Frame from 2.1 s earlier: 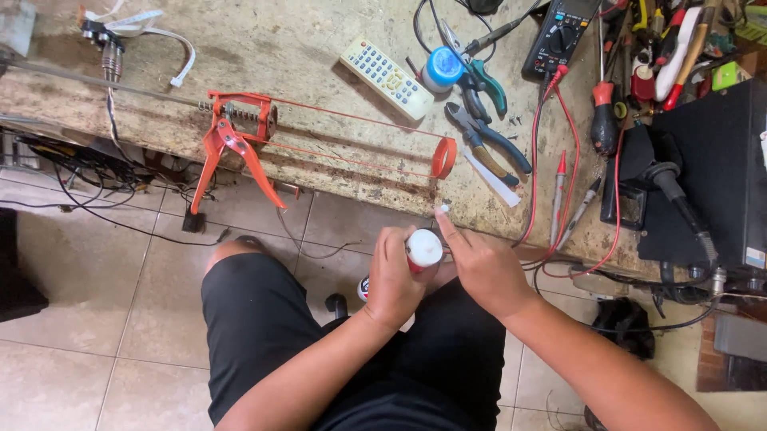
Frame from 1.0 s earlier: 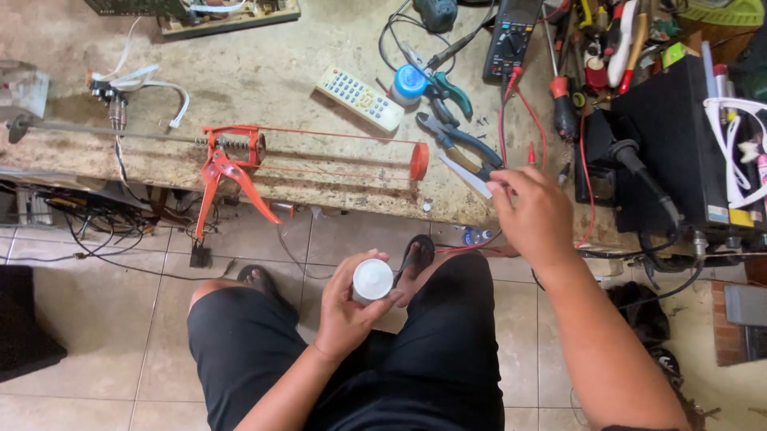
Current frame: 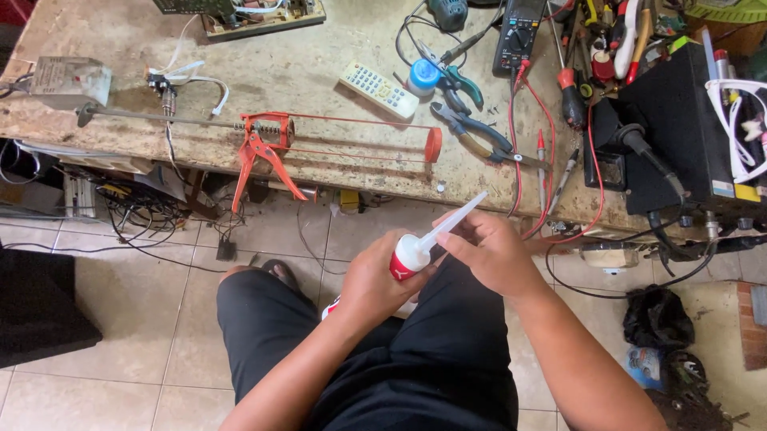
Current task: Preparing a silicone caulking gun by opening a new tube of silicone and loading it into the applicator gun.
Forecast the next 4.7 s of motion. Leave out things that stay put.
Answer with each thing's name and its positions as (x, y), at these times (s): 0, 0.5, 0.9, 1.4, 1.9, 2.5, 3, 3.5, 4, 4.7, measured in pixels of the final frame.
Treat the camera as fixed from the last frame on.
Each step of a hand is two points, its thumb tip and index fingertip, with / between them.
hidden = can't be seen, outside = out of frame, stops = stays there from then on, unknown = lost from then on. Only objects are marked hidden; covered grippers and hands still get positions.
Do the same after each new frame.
red and white silicone sealant tube: (397, 268) (404, 271) (412, 265) (419, 255) (427, 260) (427, 265) (373, 330) (335, 323) (340, 311) (423, 267)
white tapered plastic nozzle: (453, 220) (455, 226) (458, 217) (457, 209) (464, 213) (456, 219) (450, 230) (392, 227) (387, 216) (417, 153)
left hand: (430, 273)/(412, 237) (432, 280)/(415, 243) (445, 275)/(426, 236) (450, 267)/(431, 247) (458, 269)/(442, 250) (457, 268)/(444, 245) (431, 304)/(432, 283) (394, 296)/(391, 263) (395, 282)/(384, 251) (428, 217)/(418, 202)
right hand: (439, 236)/(436, 227) (435, 244)/(435, 233) (426, 241)/(427, 224) (444, 231)/(424, 217) (442, 237)/(432, 227) (441, 244)/(428, 232) (431, 259)/(405, 255) (375, 260)/(359, 259) (377, 253)/(357, 239) (412, 288)/(409, 247)

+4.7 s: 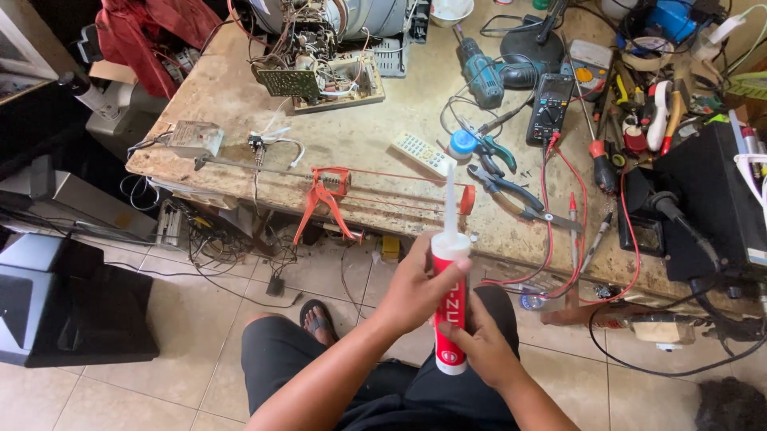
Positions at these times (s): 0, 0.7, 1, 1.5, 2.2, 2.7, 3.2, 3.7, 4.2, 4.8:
red and white silicone sealant tube: (451, 304) (459, 340) (414, 314) (422, 269) (408, 261) (401, 280) (451, 209) (454, 207) (450, 212) (468, 215)
white tapered plastic nozzle: (451, 204) (471, 227) (446, 217) (467, 167) (433, 137) (429, 152) (507, 73) (495, 80) (490, 84) (519, 82)
orange caulking gun: (332, 188) (340, 195) (343, 207) (368, 260) (373, 253) (372, 263) (401, 288) (399, 285) (398, 289) (406, 299)
left hand: (455, 255)/(448, 243) (351, 201)/(369, 174) (367, 212)/(374, 177) (386, 260)/(379, 213) (384, 263)/(373, 221) (391, 263)/(375, 230) (421, 299)/(413, 257) (426, 303)/(414, 252) (432, 311)/(415, 269) (422, 299)/(423, 279)
right hand: (440, 324)/(440, 288) (470, 340)/(448, 331) (419, 316)/(404, 311) (426, 278)/(417, 258) (401, 269)/(397, 250) (396, 285)/(393, 262) (434, 228)/(455, 209) (443, 213)/(456, 204) (423, 202)/(448, 185) (461, 196)/(463, 174)

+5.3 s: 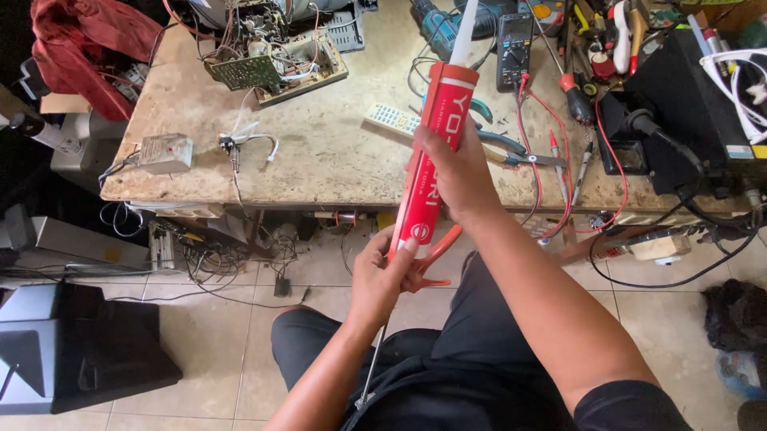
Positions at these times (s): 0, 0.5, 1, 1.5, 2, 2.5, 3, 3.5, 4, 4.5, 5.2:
red and white silicone sealant tube: (434, 162) (353, 146) (376, 65) (233, 287) (237, 343) (267, 322) (300, 309) (305, 302) (302, 299) (295, 296) (288, 303)
white tapered plastic nozzle: (464, 32) (343, 9) outside (148, 276) hidden hidden hidden hidden (265, 310) (255, 307) (240, 322)
orange caulking gun: (410, 257) (363, 266) (461, 206) (321, 317) (283, 357) (304, 338) (325, 312) (334, 297) (341, 285) (343, 278) (343, 276)
left hand: (427, 247)/(410, 229) (391, 206)/(380, 191) (433, 109)/(417, 97) (241, 273)/(269, 263) (237, 324)/(259, 319) (271, 306)/(288, 309) (294, 291)/(315, 297) (294, 295)/(326, 291) (296, 290)/(323, 286) (295, 286)/(321, 285) (283, 289)/(313, 294)
right hand: (411, 129)/(430, 114) (335, 141)/(365, 99) (472, 195)/(479, 135) (352, 345)/(332, 302) (304, 380)/(316, 354) (327, 362)/(347, 339) (332, 337)/(354, 330) (329, 323)/(354, 319) (341, 314)/(366, 313) (345, 308)/(368, 312) (344, 306)/(367, 310)

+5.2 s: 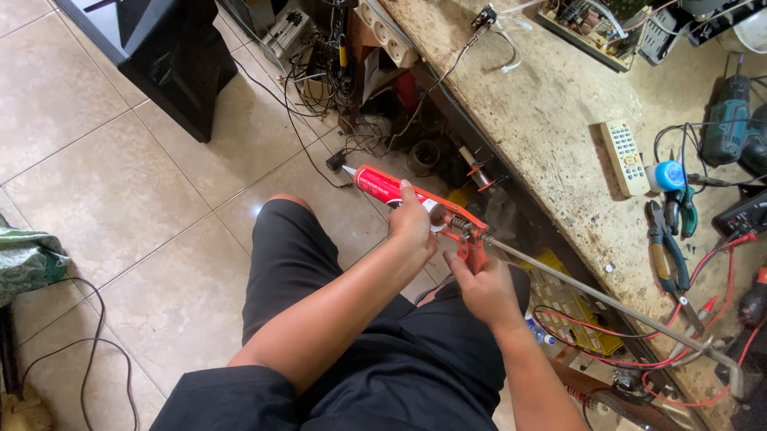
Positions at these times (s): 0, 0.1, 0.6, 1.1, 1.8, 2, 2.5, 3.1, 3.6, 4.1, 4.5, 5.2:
red and white silicone sealant tube: (397, 198) (396, 195) (395, 208) (424, 218) (456, 230) (462, 229) (473, 238) (452, 247) (437, 253) (437, 265) stops
white tapered plastic nozzle: (349, 170) (347, 169) (348, 190) (373, 206) (403, 220) (410, 215) (429, 217) (402, 221) (363, 229) (361, 243) stops
orange caulking gun: (461, 226) (463, 226) (458, 226) (492, 232) (521, 244) (527, 246) (528, 263) (532, 285) (543, 286) stops
left hand: (406, 183)/(410, 208) (410, 181)/(410, 212) (402, 193)/(409, 217) (436, 195)/(442, 219) (461, 207)/(476, 235) (466, 206)/(481, 235) (519, 273)/(512, 204) (501, 287)/(515, 256) (498, 293)/(515, 259) (494, 301)/(507, 269) stops
right hand: (444, 250)/(451, 271) (441, 252)/(449, 266) (442, 249)/(451, 265) (480, 261)/(483, 279) (530, 270)/(527, 285) (538, 274)/(533, 290) (538, 306)/(548, 327) (522, 315)/(533, 331) (528, 314)/(531, 323) (673, 313)/(617, 296) (671, 306)/(615, 293) (662, 322)/(632, 294)

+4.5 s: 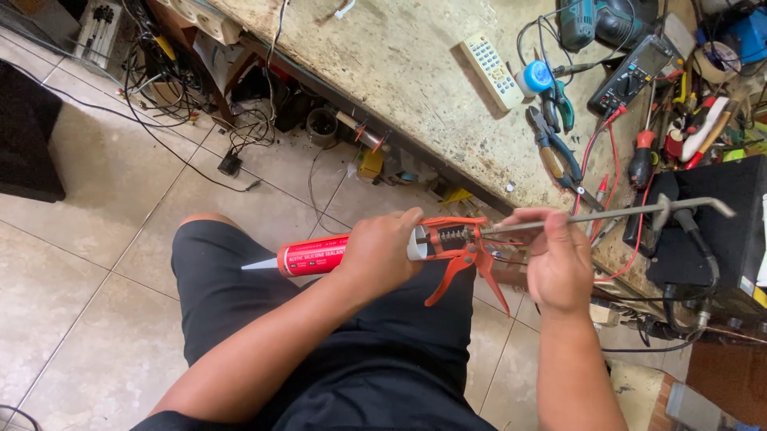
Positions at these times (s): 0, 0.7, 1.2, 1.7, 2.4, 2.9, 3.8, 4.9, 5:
red and white silicone sealant tube: (348, 251) (342, 252) (352, 250) (362, 235) (387, 230) (384, 225) (396, 236) stops
white tapered plastic nozzle: (260, 265) (257, 266) (270, 260) (300, 226) hidden hidden hidden (367, 200) (363, 202)
orange caulking gun: (453, 238) (450, 235) (461, 240) (461, 250) (414, 253) (420, 252) (424, 258) (428, 268) (430, 264)
left hand: (414, 265)/(419, 226) (410, 263)/(412, 226) (423, 264)/(424, 226) (422, 258)/(428, 229) (427, 258)/(419, 228) (426, 252)/(413, 227) (434, 263)/(423, 237) stops
right hand: (559, 213)/(512, 216) (556, 231)/(528, 211) (572, 225)/(562, 217) (483, 305)/(446, 273) (442, 301)/(448, 249) (501, 330)/(498, 313) (464, 292)/(460, 280) (428, 307)/(435, 309) (431, 302)/(442, 306)

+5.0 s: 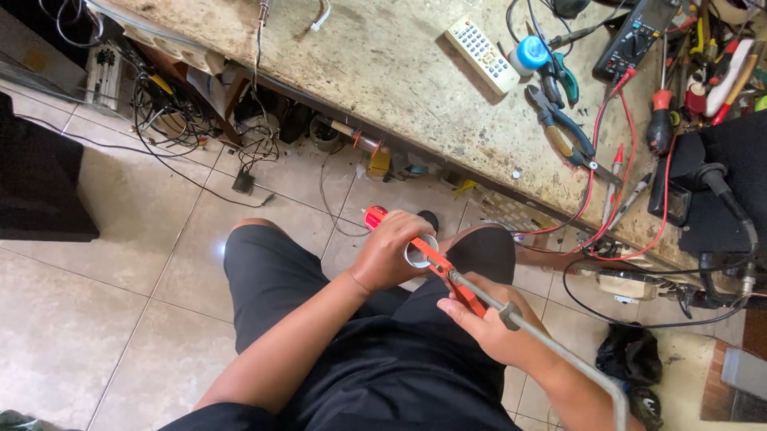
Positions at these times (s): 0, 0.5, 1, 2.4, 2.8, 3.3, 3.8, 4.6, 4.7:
red and white silicone sealant tube: (401, 239) (376, 230) (369, 230) (545, 164) (523, 173) (525, 171) (524, 169) (512, 168) (513, 166)
white tapered plastic nozzle: (364, 210) (318, 211) (292, 220) (464, 73) (449, 100) (450, 99) (451, 97) (446, 88) (448, 84)
orange caulking gun: (440, 263) (463, 254) (466, 242) (611, 249) (585, 247) (586, 243) (588, 241) (576, 242) (578, 241)
left hand: (440, 262)/(432, 238) (439, 259)/(441, 230) (428, 258)/(435, 222) (586, 238)/(613, 211) (568, 209)/(577, 212) (570, 206)/(574, 214) (573, 202)/(579, 208) (562, 202)/(571, 209) (556, 207)/(570, 208)
right hand: (444, 303)/(456, 305) (450, 298)/(450, 293) (450, 282)/(451, 293) (565, 266)/(552, 277) (547, 262)/(536, 272) (545, 258)/(539, 265) (547, 258)/(544, 274) (539, 261)/(529, 258) (538, 257)/(526, 256)

